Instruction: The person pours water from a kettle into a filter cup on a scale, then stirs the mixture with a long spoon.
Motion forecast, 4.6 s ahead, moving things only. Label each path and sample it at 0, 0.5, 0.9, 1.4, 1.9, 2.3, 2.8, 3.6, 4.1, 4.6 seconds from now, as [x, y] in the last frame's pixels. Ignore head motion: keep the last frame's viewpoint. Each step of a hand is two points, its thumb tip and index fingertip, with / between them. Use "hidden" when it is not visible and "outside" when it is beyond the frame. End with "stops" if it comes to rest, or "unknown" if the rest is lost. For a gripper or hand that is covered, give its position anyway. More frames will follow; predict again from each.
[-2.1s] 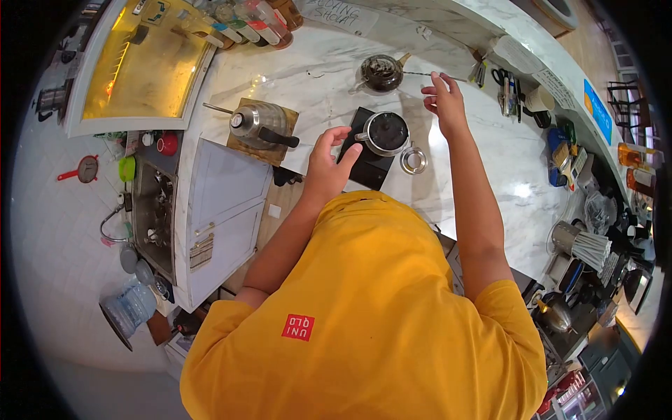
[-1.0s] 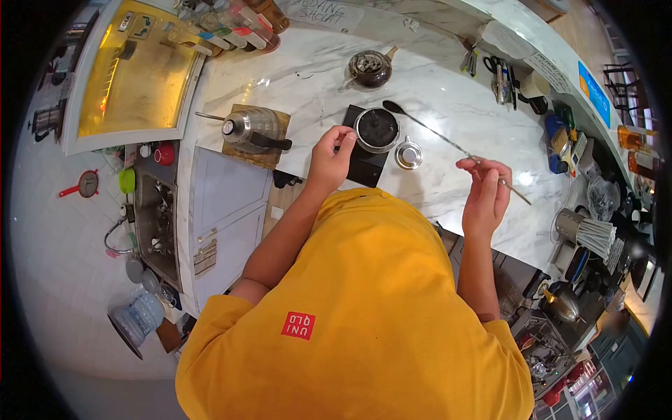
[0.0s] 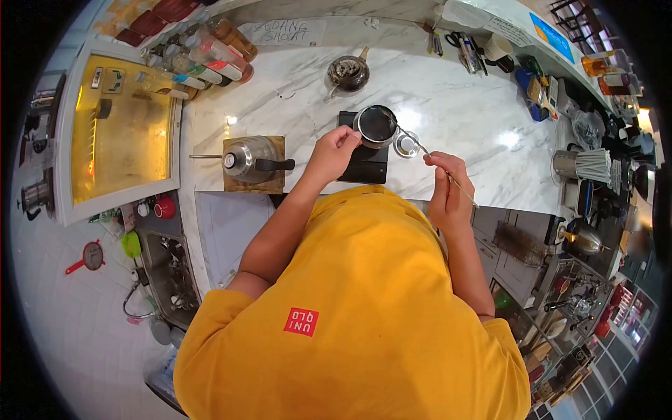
right hand: [440, 168]/[434, 160] [434, 170]/[429, 162] [430, 170]/[426, 162] [433, 169]/[428, 161] [427, 168]/[424, 161] stops

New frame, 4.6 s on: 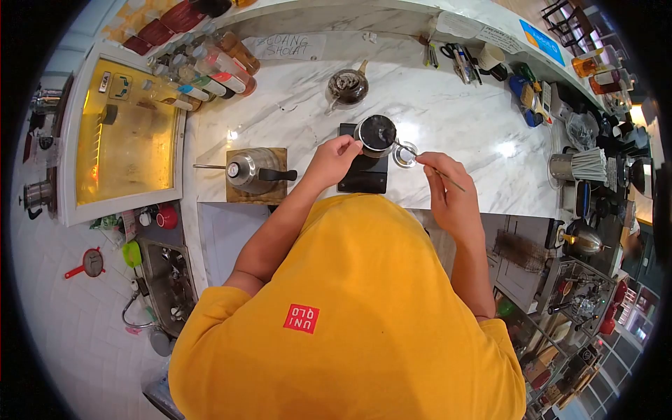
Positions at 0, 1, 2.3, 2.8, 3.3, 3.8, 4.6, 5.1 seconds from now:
long metal bar spoon: [417, 157] [410, 159] [413, 154] [417, 156] [418, 160] [417, 157] [425, 147] [433, 148]
right hand: [428, 168]/[425, 159] [423, 170]/[416, 161] [424, 167]/[417, 158] [430, 171]/[425, 161] [430, 175]/[425, 164] [429, 171]/[423, 160] [439, 160]/[433, 151] [448, 158]/[439, 149]

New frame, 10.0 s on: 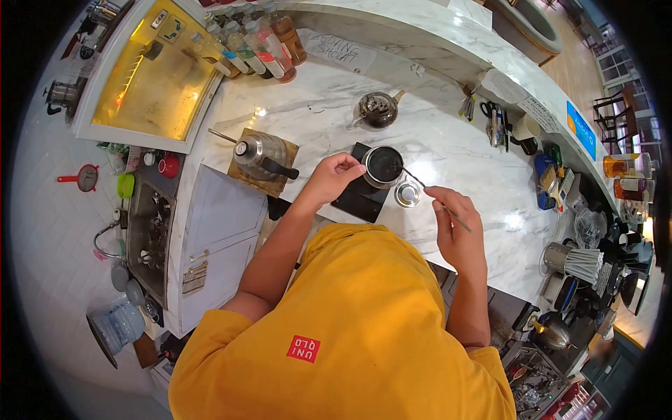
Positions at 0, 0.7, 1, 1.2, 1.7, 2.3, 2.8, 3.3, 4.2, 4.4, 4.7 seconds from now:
long metal bar spoon: [424, 187] [424, 186] [421, 188] [426, 187] [424, 193] [424, 187] [424, 189] [413, 198] [400, 203] [411, 196] [410, 195]
right hand: [439, 204]/[430, 192] [437, 201]/[430, 192] [433, 202]/[426, 193] [438, 203]/[433, 192] [435, 205]/[429, 196] [436, 204]/[431, 193] [436, 208]/[430, 196] [423, 217]/[420, 204] [407, 221]/[404, 207] [417, 217]/[415, 204] [416, 215]/[413, 202]

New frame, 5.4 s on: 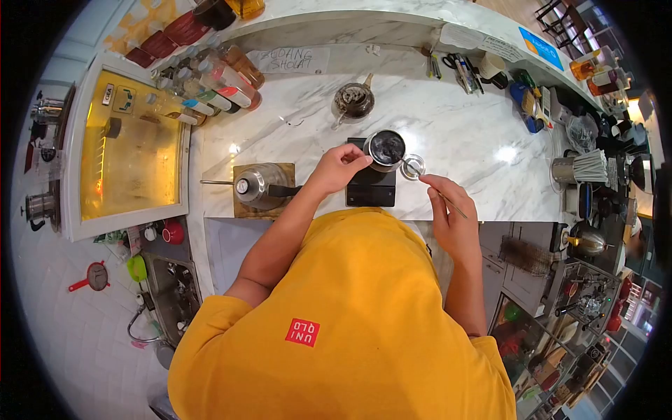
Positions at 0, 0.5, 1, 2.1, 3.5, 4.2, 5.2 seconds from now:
long metal bar spoon: [422, 177] [423, 179] [424, 181] [424, 179] [426, 179] [427, 170] [436, 168]
right hand: [431, 192]/[426, 180] [435, 196]/[429, 183] [438, 199]/[431, 188] [436, 196]/[432, 186] [437, 195]/[432, 185] [440, 181]/[432, 174] [449, 175]/[444, 169]

